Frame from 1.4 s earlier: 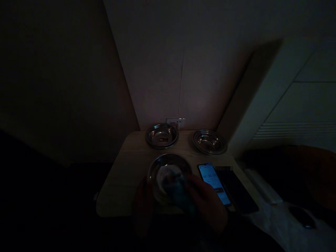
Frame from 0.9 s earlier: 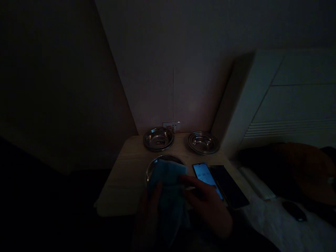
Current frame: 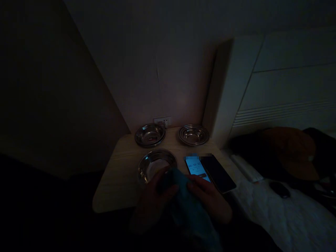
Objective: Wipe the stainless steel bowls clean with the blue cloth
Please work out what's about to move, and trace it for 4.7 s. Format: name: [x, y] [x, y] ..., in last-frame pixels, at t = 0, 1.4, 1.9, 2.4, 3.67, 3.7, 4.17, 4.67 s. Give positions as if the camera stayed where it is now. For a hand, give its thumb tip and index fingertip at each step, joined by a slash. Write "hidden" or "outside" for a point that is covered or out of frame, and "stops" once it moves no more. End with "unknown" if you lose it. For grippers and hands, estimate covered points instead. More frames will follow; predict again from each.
blue cleaning cloth: [188, 206] [194, 198] [168, 173] [169, 157] [160, 171] [159, 173] [158, 164] [158, 160]
stainless steel bowl: [156, 169] [155, 173] [164, 162] [159, 177] [157, 165] [158, 165] [149, 186] [149, 187]
left hand: [173, 182]/[169, 169] [144, 168]/[147, 169] [154, 177]/[158, 179] [151, 179]/[157, 180] [139, 177]/[153, 187] [139, 177]/[153, 188] [135, 175]/[151, 187] unknown
right hand: [187, 183]/[180, 179] [197, 189]/[195, 177] [169, 193]/[160, 181] [164, 180]/[158, 171] [155, 187]/[152, 178] [155, 188]/[151, 180] [150, 190]/[149, 183] [154, 185]/[150, 176]

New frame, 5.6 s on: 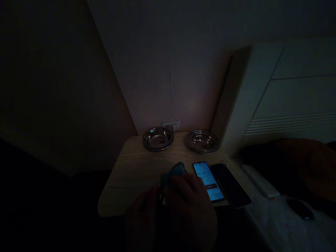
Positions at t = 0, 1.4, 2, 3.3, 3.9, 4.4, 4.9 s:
blue cleaning cloth: [173, 172] [188, 165] [180, 177] [168, 159] [168, 168] [163, 164] [168, 148]
stainless steel bowl: [163, 196] [168, 188] [167, 181] [163, 179] [163, 166] [166, 157] [160, 172]
left hand: [157, 186]/[161, 197] [147, 185]/[151, 189] [154, 186]/[158, 180] [154, 179]/[160, 189] [156, 185]/[160, 180] [150, 176]/[156, 183] [147, 172]/[153, 178]
right hand: [170, 189]/[165, 182] [193, 171]/[186, 164] [182, 199]/[175, 190] [167, 174]/[162, 167] [168, 186]/[162, 179] [158, 184]/[155, 178] [166, 161]/[163, 156]

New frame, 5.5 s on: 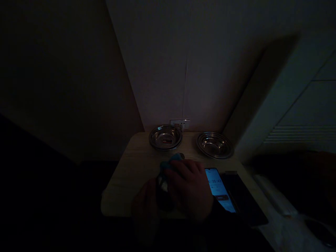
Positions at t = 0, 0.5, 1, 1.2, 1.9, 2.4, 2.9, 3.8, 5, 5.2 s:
blue cleaning cloth: [171, 162] [166, 174] [180, 157] [176, 157] [166, 164] [173, 163] [168, 175] [173, 165] [184, 175] [181, 176]
stainless steel bowl: [165, 184] [177, 165] [166, 183] [165, 183] [159, 186] [164, 183] [162, 182] [163, 177] [169, 179] [167, 179]
left hand: [153, 179]/[160, 186] [151, 189]/[154, 187] [149, 181]/[155, 191] [149, 182]/[156, 191] [149, 180]/[157, 190] [149, 179]/[156, 188] [151, 178]/[158, 189] [144, 172]/[153, 186] [150, 189]/[155, 187] [151, 189]/[155, 183]
right hand: [167, 179]/[164, 171] [159, 196]/[155, 190] [179, 168]/[172, 161] [176, 170]/[170, 164] [167, 177]/[161, 170] [172, 183]/[165, 176] [171, 186]/[164, 180] [173, 194]/[165, 188] [187, 195]/[179, 189] [184, 195]/[176, 189]

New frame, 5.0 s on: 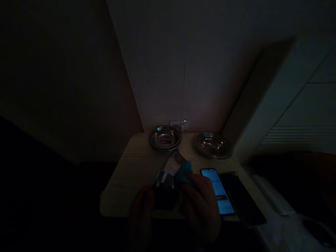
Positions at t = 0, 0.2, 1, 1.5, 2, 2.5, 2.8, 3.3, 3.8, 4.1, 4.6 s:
blue cleaning cloth: [183, 174] [180, 175] [177, 181] [177, 173] [175, 170] [170, 175] [167, 180] [170, 173] [173, 169] [174, 163] [172, 164]
stainless steel bowl: [169, 178] [167, 178] [167, 181] [169, 186] [167, 185] [164, 185] [166, 173] [165, 180] stops
left hand: [150, 188]/[155, 187] [151, 188]/[155, 182] [152, 192]/[155, 188] [158, 197]/[162, 199] [156, 196]/[163, 198] [155, 189]/[163, 197] [155, 187]/[163, 194] [154, 187]/[161, 194] [154, 185]/[162, 191] stops
right hand: [187, 194]/[179, 188] [184, 194]/[176, 188] [178, 201]/[173, 196] [179, 189]/[173, 183] [177, 184]/[170, 180] [173, 180]/[168, 178] [171, 181]/[165, 180] [173, 179]/[167, 176] stops

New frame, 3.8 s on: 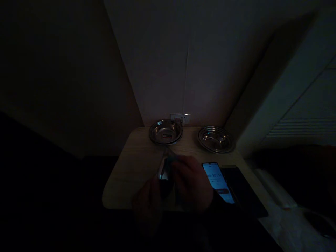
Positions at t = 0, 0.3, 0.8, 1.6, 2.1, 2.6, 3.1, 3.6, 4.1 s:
blue cleaning cloth: [172, 165] [174, 158] [171, 160] [195, 194] [190, 192] [182, 192] [173, 191] [175, 187] [171, 186]
left hand: [153, 181]/[162, 187] [152, 181]/[160, 188] [152, 180]/[160, 187] [147, 182]/[154, 187] [148, 184]/[156, 187] [153, 185]/[161, 190] [149, 184]/[157, 189] stops
right hand: [172, 175]/[166, 172] [174, 174]/[167, 170] [172, 175]/[166, 171] [191, 164]/[185, 165] [188, 167]/[184, 164] [176, 177]/[172, 171] [172, 177]/[167, 171] [174, 179]/[170, 173] [171, 179]/[166, 176]

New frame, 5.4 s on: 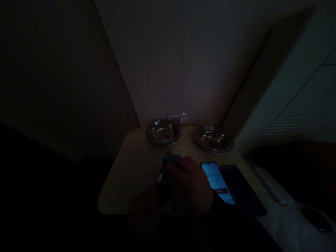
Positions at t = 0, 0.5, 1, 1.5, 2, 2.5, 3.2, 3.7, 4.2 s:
blue cleaning cloth: [169, 168] [165, 173] [169, 163] [159, 170] [174, 179] [183, 185] [185, 189] [169, 166] [168, 165]
stainless steel bowl: [163, 178] [166, 163] [163, 177] [164, 160] [159, 176] [160, 176] [161, 177] [154, 182] [151, 185]
left hand: [155, 191]/[152, 186] [154, 185]/[152, 179] [153, 191]/[148, 181] [147, 189]/[144, 181] [145, 190]/[146, 187] [150, 190]/[150, 185] [147, 191]/[147, 187] [142, 194]/[144, 187] [141, 187]/[150, 192]
right hand: [167, 178]/[162, 172] [164, 177]/[160, 172] [167, 171]/[162, 165] [159, 176]/[154, 171] [172, 157]/[166, 155] [186, 161]/[182, 163] [191, 169]/[188, 167] [164, 192]/[157, 182] [160, 179]/[153, 171]

